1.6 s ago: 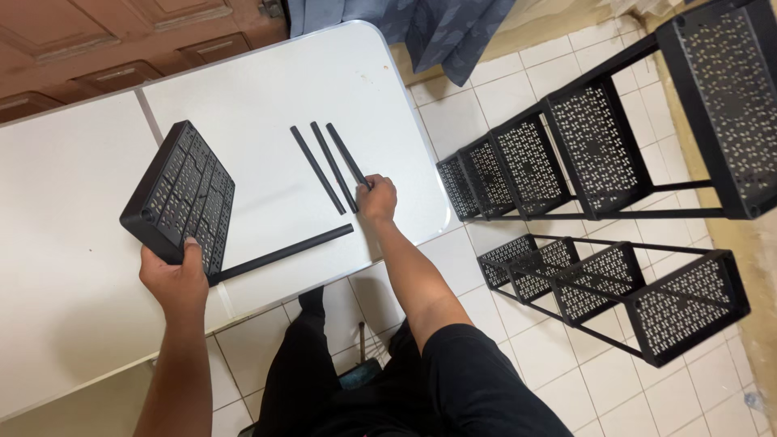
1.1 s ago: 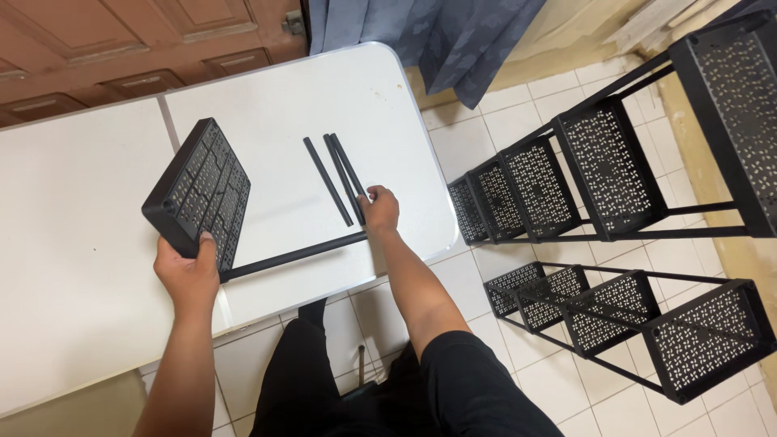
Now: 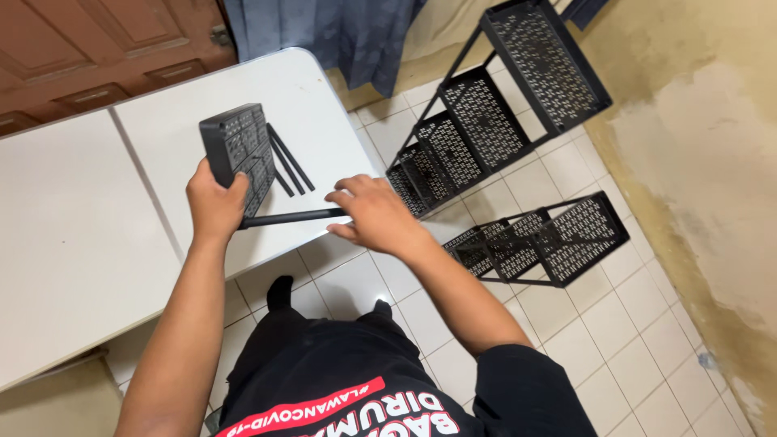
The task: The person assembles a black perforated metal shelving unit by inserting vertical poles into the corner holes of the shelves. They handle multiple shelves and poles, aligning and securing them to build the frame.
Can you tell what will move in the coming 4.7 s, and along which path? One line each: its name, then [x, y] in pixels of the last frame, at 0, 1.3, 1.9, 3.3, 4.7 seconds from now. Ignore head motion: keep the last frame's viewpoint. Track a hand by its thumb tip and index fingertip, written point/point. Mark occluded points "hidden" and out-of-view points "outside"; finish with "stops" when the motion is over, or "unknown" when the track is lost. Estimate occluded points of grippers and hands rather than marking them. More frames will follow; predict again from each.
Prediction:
black perforated shelf tray: [240, 158] [378, 159] [378, 176] [374, 172] [371, 170]
black pole: [303, 216] [434, 199] [436, 225] [429, 212] [423, 209]
left hand: [240, 175]/[234, 161] [352, 193]/[353, 186] [348, 205]/[360, 182] [344, 204]/[349, 191] [337, 202]/[346, 187]
right hand: [332, 231]/[331, 200] [432, 217]/[432, 234] [432, 207]/[429, 232] [426, 215]/[429, 236] [434, 217]/[425, 245]

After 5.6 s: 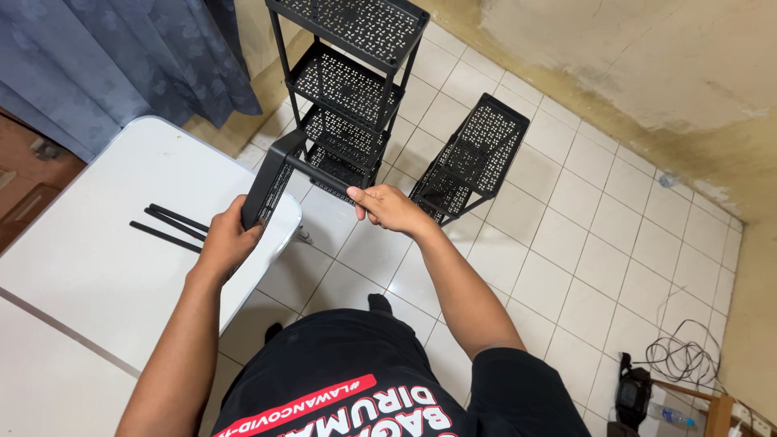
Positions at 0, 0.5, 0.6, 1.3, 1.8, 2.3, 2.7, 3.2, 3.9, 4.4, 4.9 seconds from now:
black pole: [334, 183] [332, 182] [332, 182] [328, 193] [331, 196] [329, 190] [332, 197] [331, 194] [331, 194] [331, 192] [332, 200]
right hand: [350, 189]/[365, 219] [344, 199]/[365, 208] [344, 200]/[360, 207] [336, 199]/[353, 224] [342, 197]/[346, 224] [336, 204]/[353, 216] [344, 196]/[354, 228] [334, 199]/[352, 223] [343, 195]/[351, 223] [341, 207]/[360, 222] [345, 203]/[353, 232]

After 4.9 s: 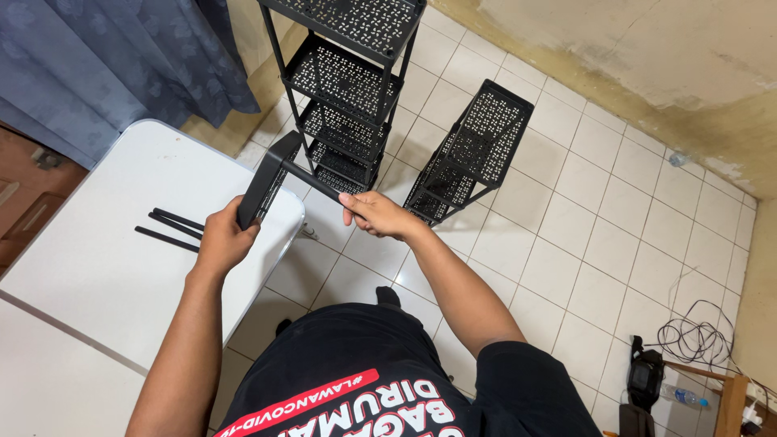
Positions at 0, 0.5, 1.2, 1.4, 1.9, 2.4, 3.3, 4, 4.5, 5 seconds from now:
black perforated shelf tray: [265, 185] [264, 182] [265, 183] [266, 185] [265, 192] stops
right hand: [342, 194]/[351, 223] [333, 197]/[349, 213] [332, 195]/[344, 200] [333, 198]/[346, 216] [334, 197]/[355, 211] [332, 196]/[349, 222] [333, 196]/[347, 211] [334, 194]/[344, 197] [334, 196]/[345, 191] [339, 196]/[347, 217]

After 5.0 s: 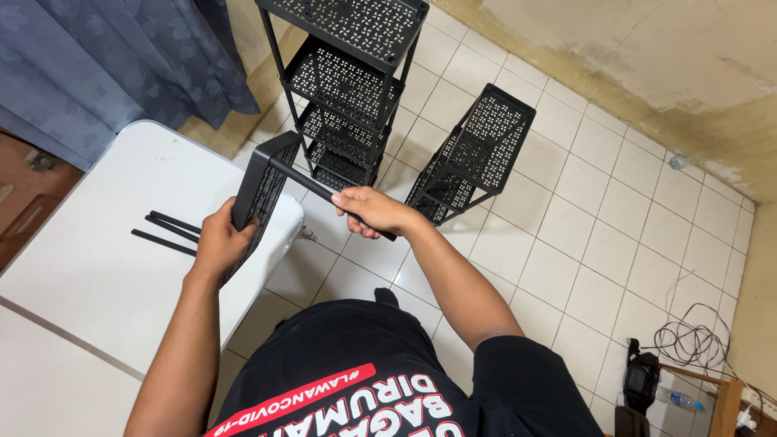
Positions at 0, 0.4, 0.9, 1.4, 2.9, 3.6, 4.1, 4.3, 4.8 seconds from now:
black perforated shelf tray: [260, 194] [257, 196] [258, 196] [259, 198] [257, 202] [256, 204] [240, 219] [225, 235] [163, 311]
black pole: [330, 198] [316, 179] [316, 185] [315, 183] [311, 185] [312, 184] [305, 188] [287, 192] [230, 214]
left hand: [256, 224]/[252, 204] [253, 223]/[250, 205] [254, 225]/[250, 205] [255, 226]/[250, 209] [254, 229]/[249, 210] [254, 229]/[250, 212] [239, 241]/[232, 226] [227, 255]/[216, 240] [172, 328]/[155, 320]
right hand: [336, 194]/[343, 216] [329, 194]/[340, 195] [324, 198]/[346, 213] [324, 200]/[342, 203] [324, 201]/[335, 193] [325, 202]/[345, 196] [320, 202]/[335, 194] [308, 207]/[314, 195] [268, 227]/[271, 217]

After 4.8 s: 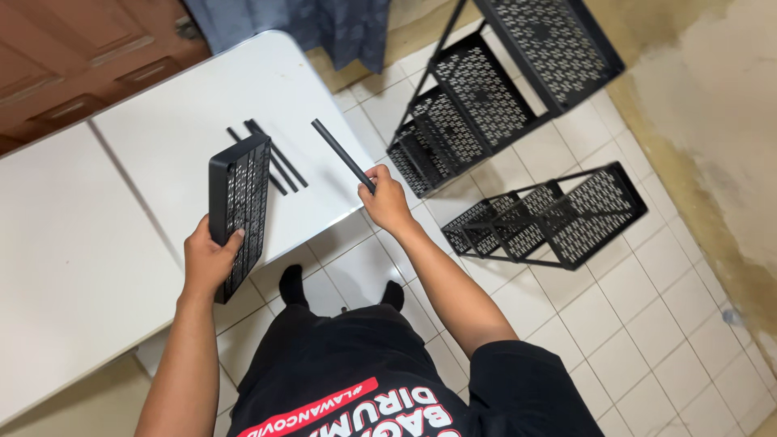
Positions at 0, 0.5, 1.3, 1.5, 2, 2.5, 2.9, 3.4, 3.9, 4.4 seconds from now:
black perforated shelf tray: [240, 211] [188, 218] [203, 200] [203, 195] [223, 187] [212, 211] [205, 193] [182, 193] [148, 182] [140, 159]
black pole: [346, 158] [303, 152] [296, 153] [293, 151] [253, 127] stops
left hand: [241, 230]/[230, 215] [193, 238]/[183, 227] [206, 221]/[194, 211] [206, 217]/[197, 208] [215, 228]/[209, 207] [230, 246]/[231, 218] [165, 222]/[153, 215] [110, 229]/[105, 217] [99, 237]/[72, 224] [143, 225]/[102, 223]
right hand: [362, 185]/[369, 177] [324, 176]/[323, 164] [311, 173]/[315, 168] [307, 173]/[315, 165] [292, 155]/[294, 163] [266, 196]/[261, 185] [279, 187]/[262, 163] [250, 189]/[235, 164] [214, 162]/[222, 156] [167, 187]/[181, 151]

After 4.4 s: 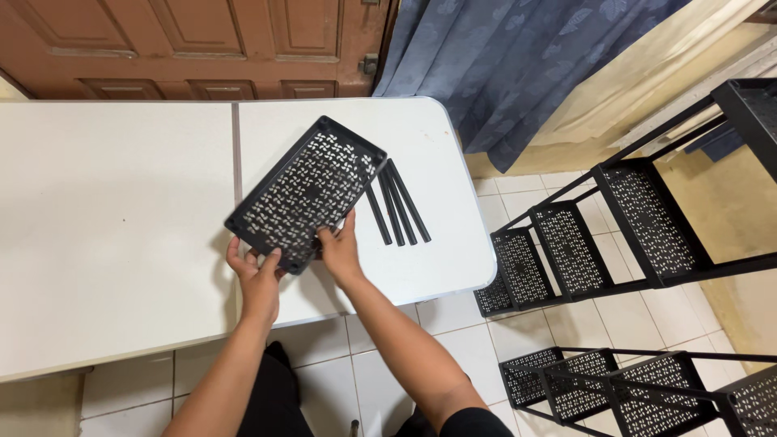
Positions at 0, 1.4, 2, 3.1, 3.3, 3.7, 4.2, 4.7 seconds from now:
black perforated shelf tray: [308, 194] [280, 184] [281, 173] [302, 185] [319, 184] [352, 182] [402, 161] [434, 159]
left hand: [276, 253]/[239, 237] [247, 220]/[241, 208] [266, 235]/[243, 207] [281, 226]/[280, 220] [296, 228]/[293, 220] [327, 227]/[322, 215] [372, 214]/[365, 205] [383, 224]/[367, 203]
right hand: [322, 229]/[345, 201] [314, 227]/[326, 212] [318, 216]/[326, 208] [348, 221]/[357, 213] [360, 229]/[371, 221] [394, 229]/[402, 221] [438, 210]/[444, 202] [466, 198]/[470, 192]

